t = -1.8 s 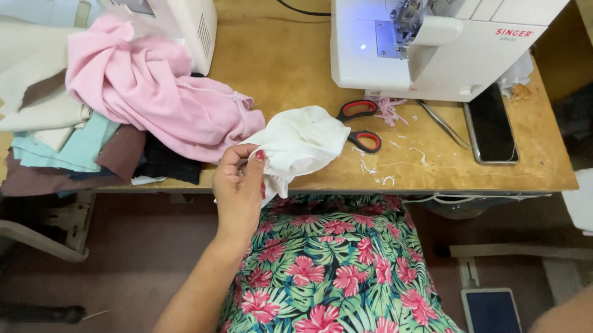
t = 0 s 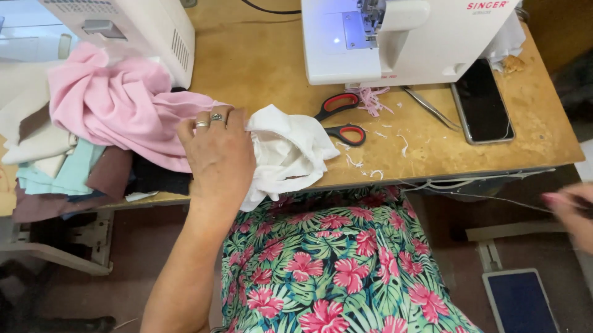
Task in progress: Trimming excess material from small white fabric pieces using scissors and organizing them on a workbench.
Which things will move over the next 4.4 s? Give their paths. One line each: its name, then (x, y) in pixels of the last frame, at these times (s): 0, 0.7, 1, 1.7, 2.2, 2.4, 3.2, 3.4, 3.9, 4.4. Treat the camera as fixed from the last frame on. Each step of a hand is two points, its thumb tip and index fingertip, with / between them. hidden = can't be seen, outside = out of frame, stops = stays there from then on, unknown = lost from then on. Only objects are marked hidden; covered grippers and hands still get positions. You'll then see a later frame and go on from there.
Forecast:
crumpled white garment: (283, 155) (286, 160) (292, 155) (285, 152) (254, 141) (257, 132) (251, 131) stops
blue thread snips: hidden hidden hidden (397, 153) (335, 147) (330, 140) (323, 149) (324, 152) (332, 144) (324, 158)
left hand: (244, 131)/(244, 116) (291, 125)/(292, 131) (296, 123)/(294, 131) (280, 116)/(277, 100) (297, 146)/(296, 143) (285, 142)/(287, 143) (297, 151)/(290, 150) (290, 146)/(290, 146) (288, 151)/(286, 151) (289, 145)/(291, 144)

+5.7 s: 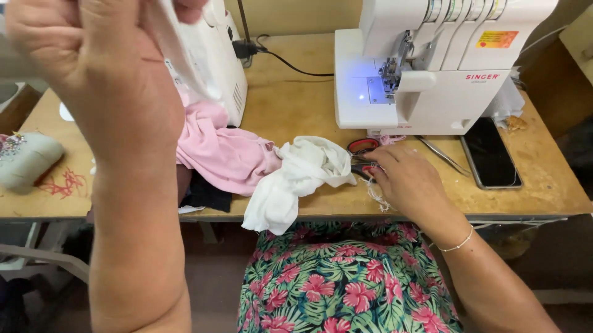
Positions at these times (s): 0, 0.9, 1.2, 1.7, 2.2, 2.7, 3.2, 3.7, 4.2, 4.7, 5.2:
small white fabric strip: (190, 51) (380, 170) (375, 173) (366, 175) (370, 187) (366, 191) (367, 188) (387, 199) (410, 197) (418, 191) (350, 213)
blue thread snips: (363, 164) (381, 162) stops
left hand: outside (375, 197)/(385, 170) (368, 191)/(377, 171) (370, 185)/(369, 181) (354, 185)/(358, 184) (360, 187)/(356, 189) (370, 199)/(358, 184) (370, 222)/(375, 214) (373, 239)/(379, 237) (363, 222)/(371, 217) (360, 211)/(361, 214)
right hand: (372, 172)/(366, 157) (389, 176)/(390, 174) (392, 179)/(388, 175) (383, 183)/(379, 176) (391, 180)/(386, 175) (386, 184)/(392, 173) (369, 190)/(377, 188) (412, 162)/(416, 157) (452, 160)/(454, 157) (471, 169)/(470, 162) (382, 186)/(388, 163)

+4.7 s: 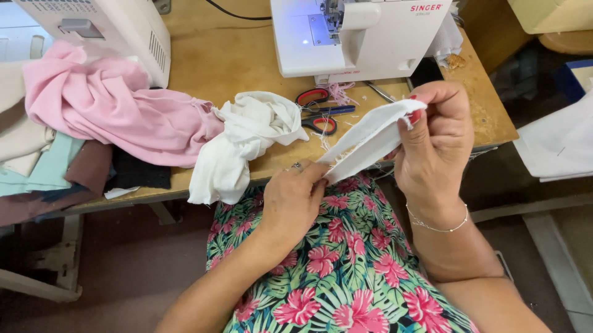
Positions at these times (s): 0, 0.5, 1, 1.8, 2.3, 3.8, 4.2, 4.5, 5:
small white fabric strip: (372, 139) (304, 171) (302, 149) (276, 172) (268, 167) (313, 190) (311, 176) (320, 174) (356, 155)
bunch of pink fabric scraps: (339, 93) (339, 93) (339, 93) (339, 93) (339, 93) (376, 124) hidden hidden hidden
left hand: (320, 179)/(328, 173) (314, 168)/(316, 170) (309, 155)/(319, 148) (264, 165)/(265, 136) (264, 167)/(271, 161) (310, 183)/(315, 171) (304, 162)/(304, 151) (310, 160)/(304, 153) (350, 143)/(366, 137)
right hand: (425, 106)/(422, 100) (335, 137)/(340, 112) (322, 152)/(326, 145) (303, 207)/(304, 201) (371, 112)/(368, 118) (380, 126)/(379, 126) (447, 243)/(442, 243) (426, 192)/(423, 187) (406, 199)/(403, 203)

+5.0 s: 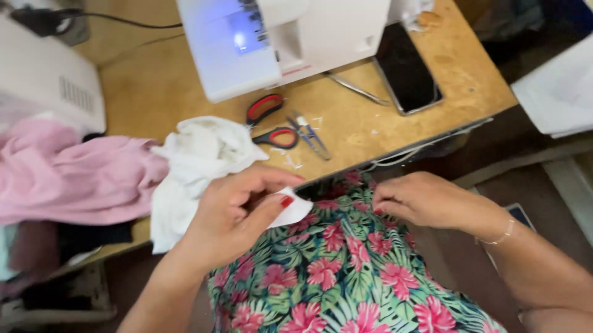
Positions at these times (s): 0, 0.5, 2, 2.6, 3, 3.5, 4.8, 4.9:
small white fabric strip: (292, 209) (153, 287) (241, 211) (255, 240) (247, 248) (264, 243) (278, 196) (284, 187)
left hand: (283, 197)/(299, 185) outside/(20, 299) (228, 266)/(231, 254) (263, 235)/(259, 223) (255, 259)/(243, 244) (248, 224)/(249, 225) (280, 226)/(281, 200) (273, 225)/(278, 210)
right hand: (379, 209)/(378, 212) (259, 261)/(274, 243) (284, 170)/(273, 169) (254, 216)/(256, 203) (254, 210)/(262, 204) (266, 207)/(278, 193) (290, 156)/(290, 150) (292, 136)/(294, 128)

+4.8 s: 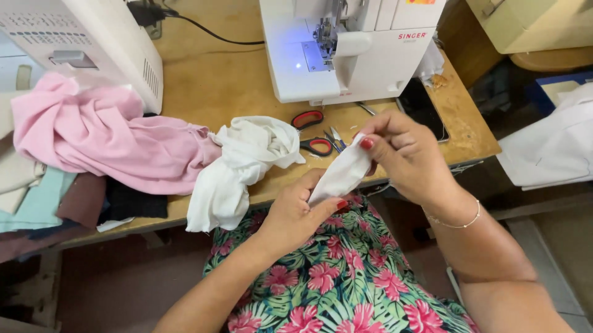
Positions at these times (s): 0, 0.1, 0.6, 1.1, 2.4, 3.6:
small white fabric strip: (341, 172) (348, 166) (340, 145) (321, 136) (320, 87) (329, 82)
left hand: (339, 198)/(338, 179) (329, 199)/(334, 188) (304, 188)/(301, 173) (269, 164)/(259, 144) (301, 87)/(301, 91) (333, 92)/(320, 89)
right hand: (362, 138)/(359, 135) (369, 121)/(366, 118) (385, 97)/(377, 83) (384, 107)/(383, 99) (340, 85)/(343, 80) (349, 89)/(343, 90)

